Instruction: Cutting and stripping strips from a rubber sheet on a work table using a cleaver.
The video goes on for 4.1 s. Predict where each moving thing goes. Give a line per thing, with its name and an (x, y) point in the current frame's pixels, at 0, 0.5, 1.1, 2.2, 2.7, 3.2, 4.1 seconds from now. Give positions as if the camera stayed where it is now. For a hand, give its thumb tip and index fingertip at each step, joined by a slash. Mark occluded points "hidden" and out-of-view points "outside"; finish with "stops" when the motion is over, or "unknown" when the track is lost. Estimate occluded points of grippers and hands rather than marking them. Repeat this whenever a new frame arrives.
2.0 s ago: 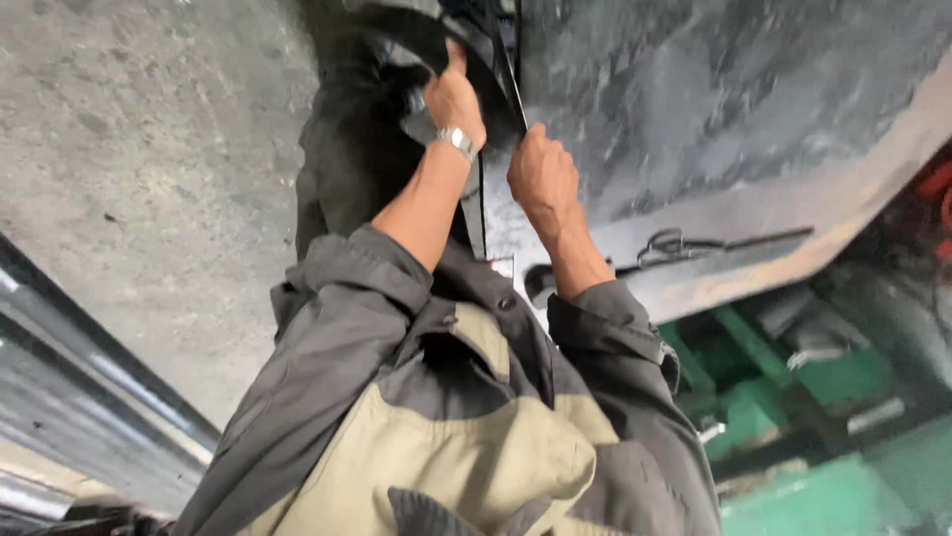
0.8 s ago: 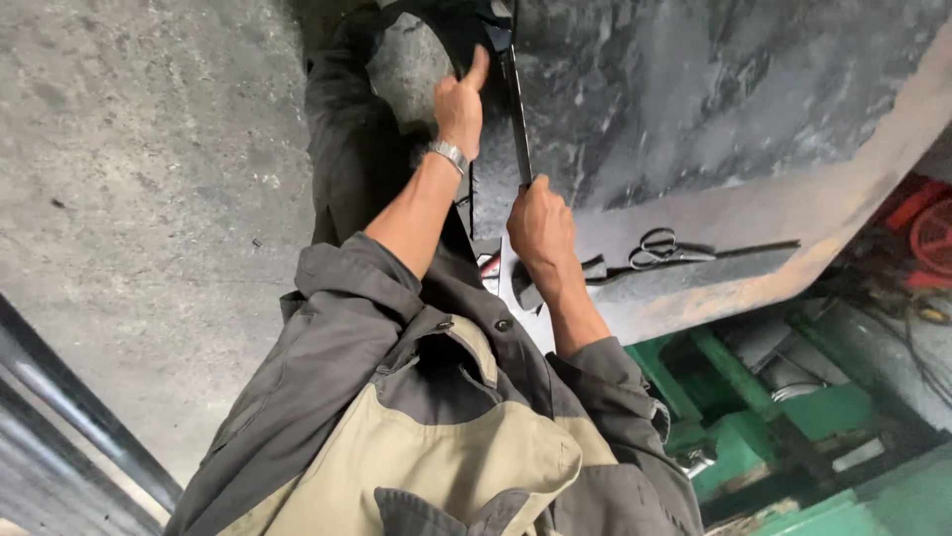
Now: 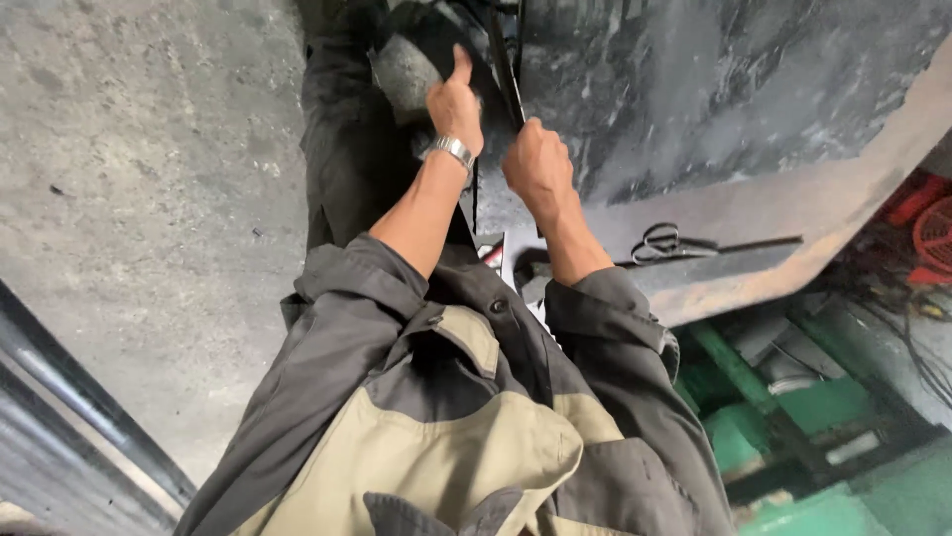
steel cleaver with black handle: (509, 77) (517, 119) (511, 107) (509, 144) (508, 158) (514, 173) (509, 209)
long black rubber strip: (464, 42) (461, 64) (471, 88) (455, 105) (453, 103) (468, 129) (460, 128)
left hand: (461, 47)/(467, 77) (450, 51)/(465, 87) (482, 90)/(479, 118) (455, 96)/(464, 112) (447, 93)/(459, 114) (470, 120)/(461, 132) (461, 129)/(454, 138)
right hand: (527, 148)/(533, 149) (528, 183)/(534, 187) (515, 173)/(525, 172) (521, 200)/(526, 203) (522, 215)/(524, 213) (517, 222)/(522, 223) (522, 262)/(528, 257)

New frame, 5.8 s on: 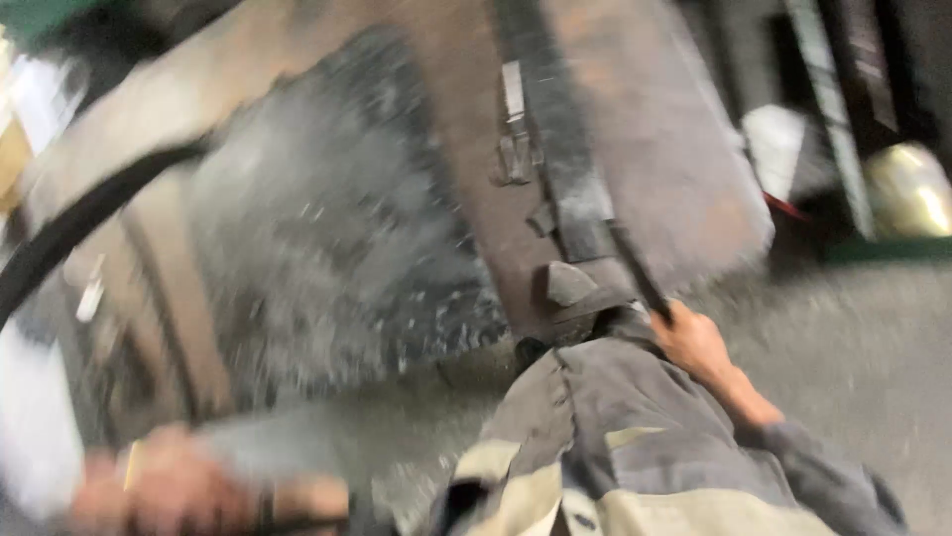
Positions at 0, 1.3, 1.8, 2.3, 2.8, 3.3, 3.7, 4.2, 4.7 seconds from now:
steel cleaver with black handle: (637, 268) (850, 248) (892, 270) (720, 175) (582, 283) (571, 259) (513, 286) (405, 239) (411, 236)
long black rubber strip: (67, 231) outside (627, 67) (574, 231) stops
left hand: outside (670, 17)/(668, 30) (659, 177)/(646, 184) (580, 249)/(550, 242) (424, 423)/(430, 425) (348, 467)/(360, 465) (337, 452)/(350, 447) (290, 430)/(298, 432) (243, 329)/(227, 320)
right hand: (651, 316)/(664, 315) (850, 276)/(851, 281) (866, 295)/(862, 310) (721, 209)/(716, 229) (580, 332)/(582, 334) (572, 317)/(576, 298) (504, 333)/(504, 311) (398, 288)/(395, 251) (450, 364)/(474, 365)

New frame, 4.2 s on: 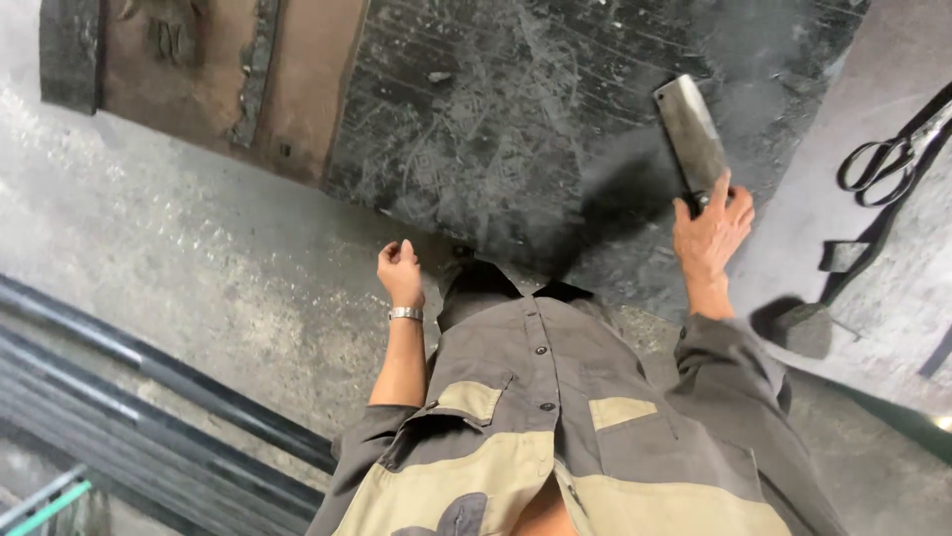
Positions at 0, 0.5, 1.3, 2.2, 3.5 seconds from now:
large dark rubber sheet: (580, 112) (580, 112) (611, 44) (583, 121) (608, 148)
left hand: (406, 239)/(403, 241) (440, 90)/(427, 60) (404, 134)/(402, 136) (419, 187)/(421, 198) (450, 151)/(458, 152)
right hand: (676, 209)/(728, 175) (620, 302)/(628, 312) (660, 283)/(645, 287) (653, 279)/(639, 285) (655, 317)/(642, 304)

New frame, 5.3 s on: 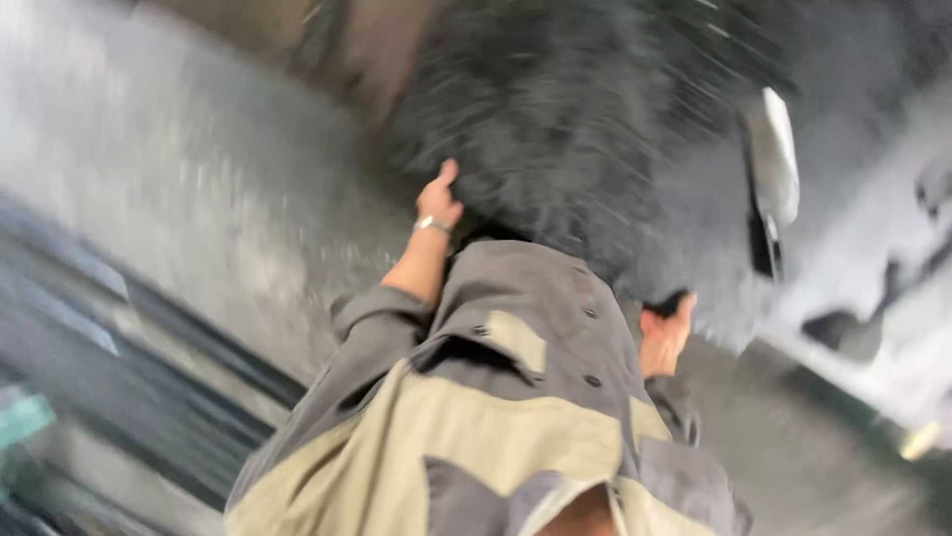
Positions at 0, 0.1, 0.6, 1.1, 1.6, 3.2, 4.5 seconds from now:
steel cleaver with black handle: (773, 167) (773, 167) (773, 167) (773, 167) (773, 167) (773, 167) outside
large dark rubber sheet: (625, 127) (685, 136) (705, 144) (669, 92) (316, 131) (308, 84) (384, 90)
left hand: (443, 163)/(452, 162) (475, 146)/(480, 145) (480, 162)/(479, 161) (447, 175)/(455, 175) (341, 333)/(370, 342) (335, 319)/(361, 316) (417, 301)/(423, 299)
right hand: (676, 292)/(665, 284) (664, 324)/(683, 323) (681, 335)/(632, 335) (699, 312)/(668, 324) (556, 152)/(544, 153) (523, 99)/(544, 30) (751, 17)/outside

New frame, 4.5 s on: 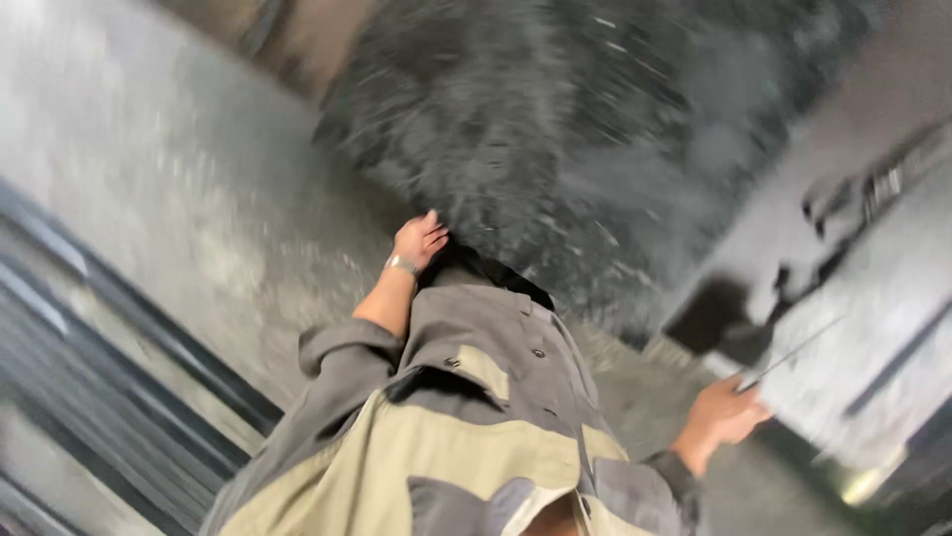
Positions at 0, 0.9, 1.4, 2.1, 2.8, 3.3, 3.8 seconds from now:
steel cleaver with black handle: (791, 353) outside outside (5, 57) (23, 40) (38, 31) (47, 30)
large dark rubber sheet: (595, 119) (469, 19) (387, 9) (325, 10) stops
left hand: (431, 212)/(431, 215) (336, 130)/(342, 135) (316, 128)/(321, 126) unknown
right hand: (737, 374)/(759, 385) (323, 145)/(315, 121) (310, 122)/(317, 113) (310, 123)/(319, 119) (312, 123)/(322, 122) (311, 122)/(320, 118) (302, 121)/(310, 119)

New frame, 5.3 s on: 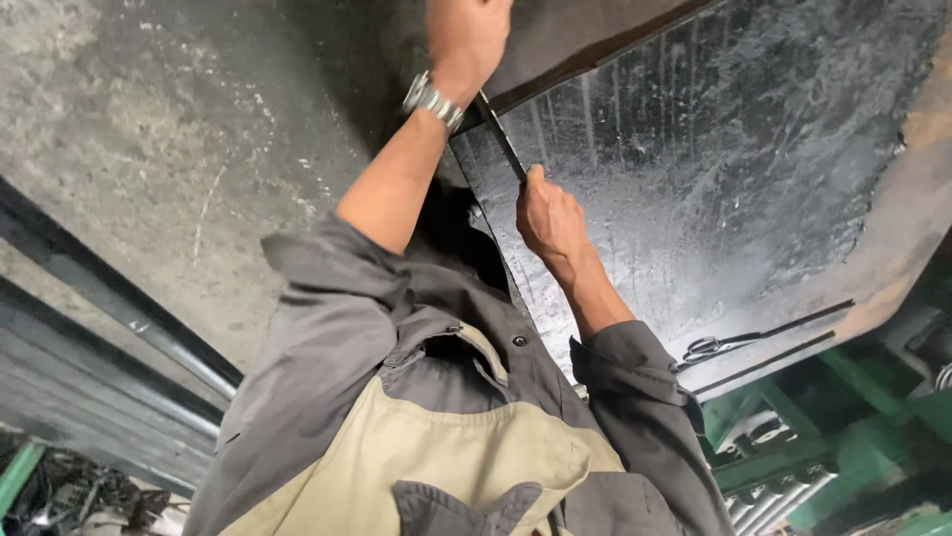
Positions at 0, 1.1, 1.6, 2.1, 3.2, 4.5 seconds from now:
steel cleaver with black handle: (498, 130) (494, 138) (494, 142) (494, 141) (499, 152) (530, 211)
right hand: (527, 189)/(532, 186) (521, 201)/(533, 202) (519, 199)/(530, 193) (527, 203)/(535, 200) (527, 198)/(539, 187) (551, 271)/(567, 266)

